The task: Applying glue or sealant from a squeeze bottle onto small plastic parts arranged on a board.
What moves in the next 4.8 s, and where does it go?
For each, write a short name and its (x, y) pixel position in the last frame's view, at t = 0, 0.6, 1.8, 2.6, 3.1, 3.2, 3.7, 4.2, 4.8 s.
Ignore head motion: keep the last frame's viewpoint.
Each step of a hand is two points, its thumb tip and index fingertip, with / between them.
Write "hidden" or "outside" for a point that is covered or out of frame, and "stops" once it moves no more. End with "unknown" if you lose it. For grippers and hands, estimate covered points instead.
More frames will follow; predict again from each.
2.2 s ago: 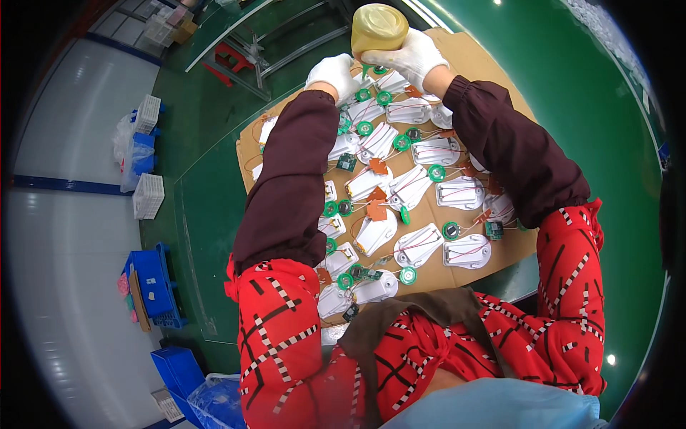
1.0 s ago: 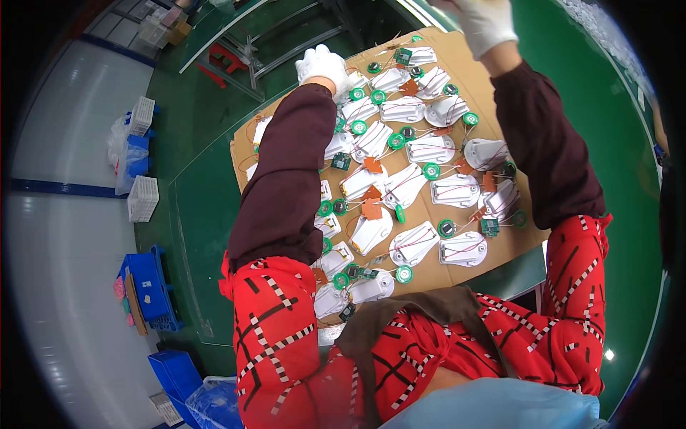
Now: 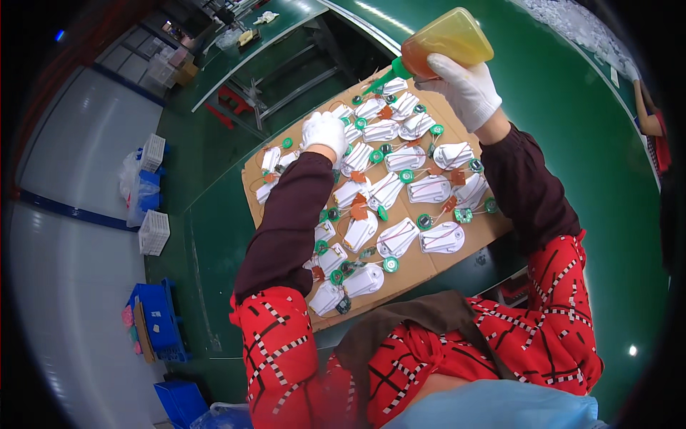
yellow glue squeeze bottle with green nozzle: (444, 45) (391, 69) (360, 87) (353, 92) (359, 89) (361, 88) (371, 78) (482, 50) (423, 111)
left hand: (341, 135)/(336, 131) (345, 127)/(340, 121) (344, 127)/(341, 118) (342, 121)/(343, 114) (344, 123)/(340, 118) (343, 124)/(341, 118) (352, 129)/(344, 118) (347, 126)/(343, 122) (356, 154)/(349, 147)
right hand: (434, 59)/(427, 42) (377, 87)/(381, 76) (348, 113)/(353, 90) (345, 120)/(348, 93) (348, 118)/(352, 93) (352, 117)/(356, 93) (360, 105)/(365, 87) (432, 41)/(437, 21) (439, 93)/(435, 58)

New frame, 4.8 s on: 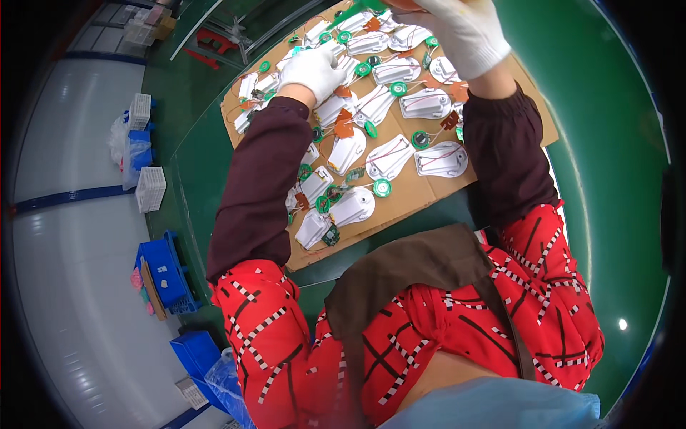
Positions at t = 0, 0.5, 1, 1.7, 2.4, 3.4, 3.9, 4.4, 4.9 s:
yellow glue squeeze bottle with green nozzle: (405, 4) (382, 11) outside outside (389, 2) (379, 17) (375, 24) (373, 32) (379, 21)
left hand: (339, 71)/(331, 65) (336, 72)/(329, 70) (338, 71)/(327, 63) (337, 81)/(334, 74) (332, 61)/(327, 60) (350, 69)/(339, 57) (349, 72)/(339, 53) (348, 73)/(340, 60) (346, 69)/(340, 53)
right hand: outside (371, 13)/outside (371, 13)/outside (378, 19)/(379, 2) (370, 32)/(372, 13) unknown

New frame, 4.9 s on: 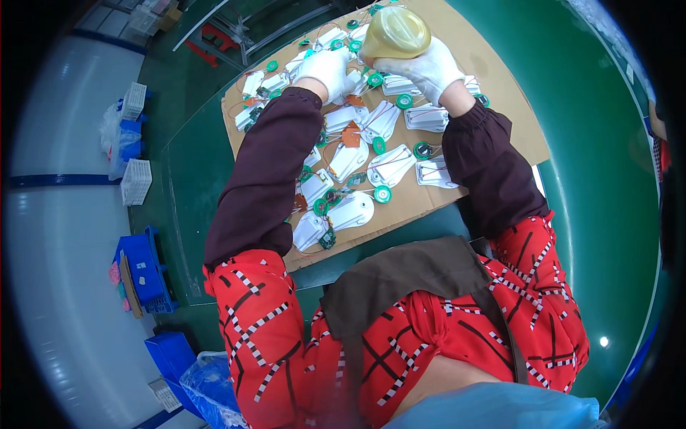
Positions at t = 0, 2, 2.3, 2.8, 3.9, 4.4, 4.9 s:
yellow glue squeeze bottle with green nozzle: (396, 34) (386, 31) (381, 27) (375, 30) (505, 33) (531, 82) (511, 83)
left hand: (354, 78)/(349, 61) (343, 76)/(334, 72) (348, 78)/(332, 72) (343, 73)/(337, 71) (337, 77)/(336, 71) (341, 82)/(339, 76) (383, 119)/(369, 115)
right hand: (374, 68)/(384, 40) (366, 62)/(373, 39) (365, 62)/(374, 33) (362, 64)/(368, 39) (492, 39)/(490, 8) (524, 95)/(517, 61) (502, 93)/(501, 65)

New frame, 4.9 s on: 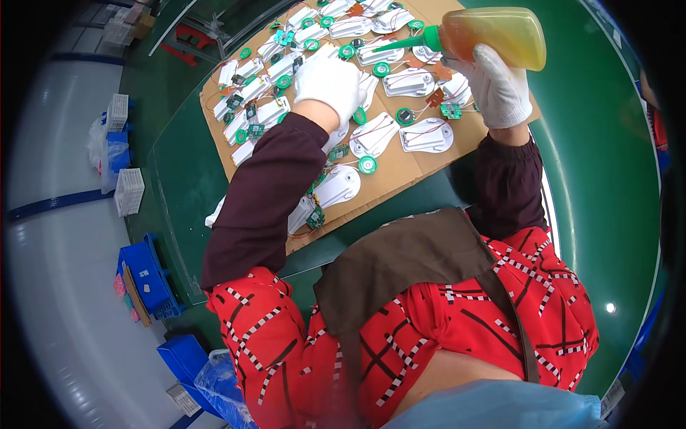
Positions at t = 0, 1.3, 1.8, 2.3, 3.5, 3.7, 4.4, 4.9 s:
yellow glue squeeze bottle with green nozzle: (490, 38) (432, 44) (425, 47) (415, 46) (435, 48) (440, 39) (431, 46) (436, 40)
left hand: (361, 90)/(347, 88) (358, 75)/(348, 66) (362, 82)/(346, 71) (362, 83)/(344, 76) (364, 80)/(343, 77) stops
right hand: (482, 48)/(477, 21) (406, 70)/(414, 52) (399, 73)/(408, 48) (394, 78)/(401, 45) (411, 76)/(417, 52) (418, 59)/(423, 36) (408, 70)/(415, 49) (412, 65)/(418, 45)

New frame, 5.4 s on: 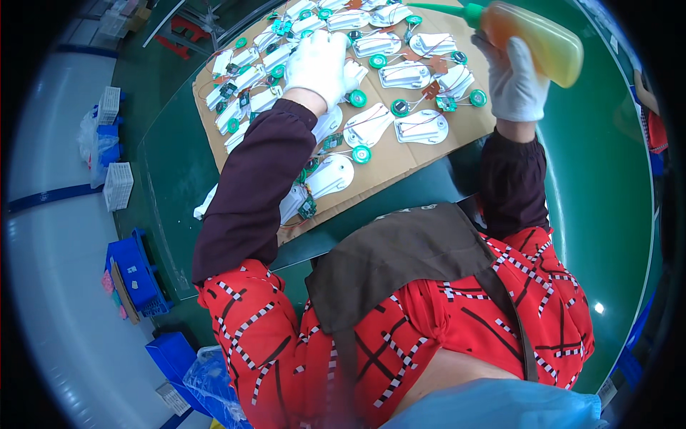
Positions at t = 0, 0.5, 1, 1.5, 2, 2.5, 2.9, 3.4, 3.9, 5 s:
yellow glue squeeze bottle with green nozzle: (530, 42) (543, 84) (548, 84) (553, 86) (549, 88) (533, 81) (513, 96) (481, 101) (461, 111) (471, 115)
left hand: (352, 72)/(343, 44) (338, 71)/(348, 61) (351, 91)/(355, 86) (344, 88)/(352, 88) (349, 86)/(348, 75) (366, 124)/(353, 125) (364, 118)/(357, 111) (369, 101)/(365, 95) (380, 112)/(363, 85) (380, 116)/(363, 103)
right hand: (514, 43)/(518, 20) (533, 98)/(530, 58) (538, 95)/(536, 60) (544, 94)/(542, 62) (540, 98)/(537, 62) (526, 93)/(521, 61) (505, 113)/(501, 79) (460, 127)/(473, 84) (430, 134)/(447, 87) (439, 142)/(454, 95)

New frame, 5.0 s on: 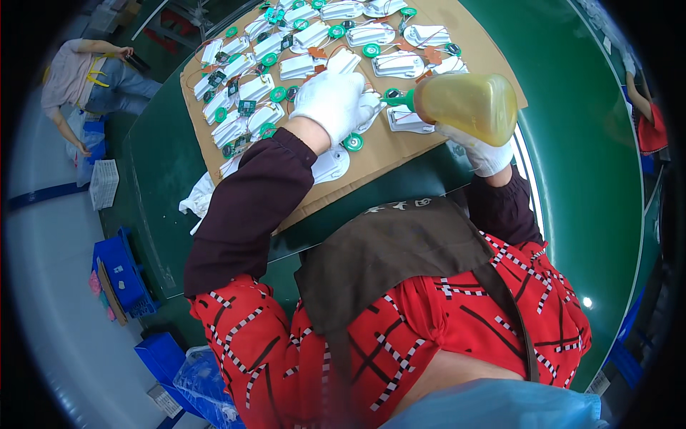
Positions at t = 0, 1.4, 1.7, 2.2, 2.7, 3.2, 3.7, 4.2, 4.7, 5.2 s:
yellow glue squeeze bottle with green nozzle: (465, 105) (511, 81) (522, 94) (495, 86) (549, 116) (509, 119) (484, 122) (489, 129) (494, 137) (488, 115)
left hand: (371, 105)/(354, 93) (362, 101)/(370, 61) (361, 102)/(363, 60) (406, 138)/(399, 121) (410, 125)/(407, 123) (388, 104)/(387, 98) (385, 111)/(384, 109) stops
right hand: (432, 132)/(448, 84) (493, 86)/(505, 61) (510, 105)/(519, 73) (465, 107)/(481, 73) (546, 131)/(541, 93) (488, 137)/(503, 101) (449, 146)/(470, 98) (454, 147)/(476, 106) (460, 161)/(478, 114) (458, 139)/(475, 97)

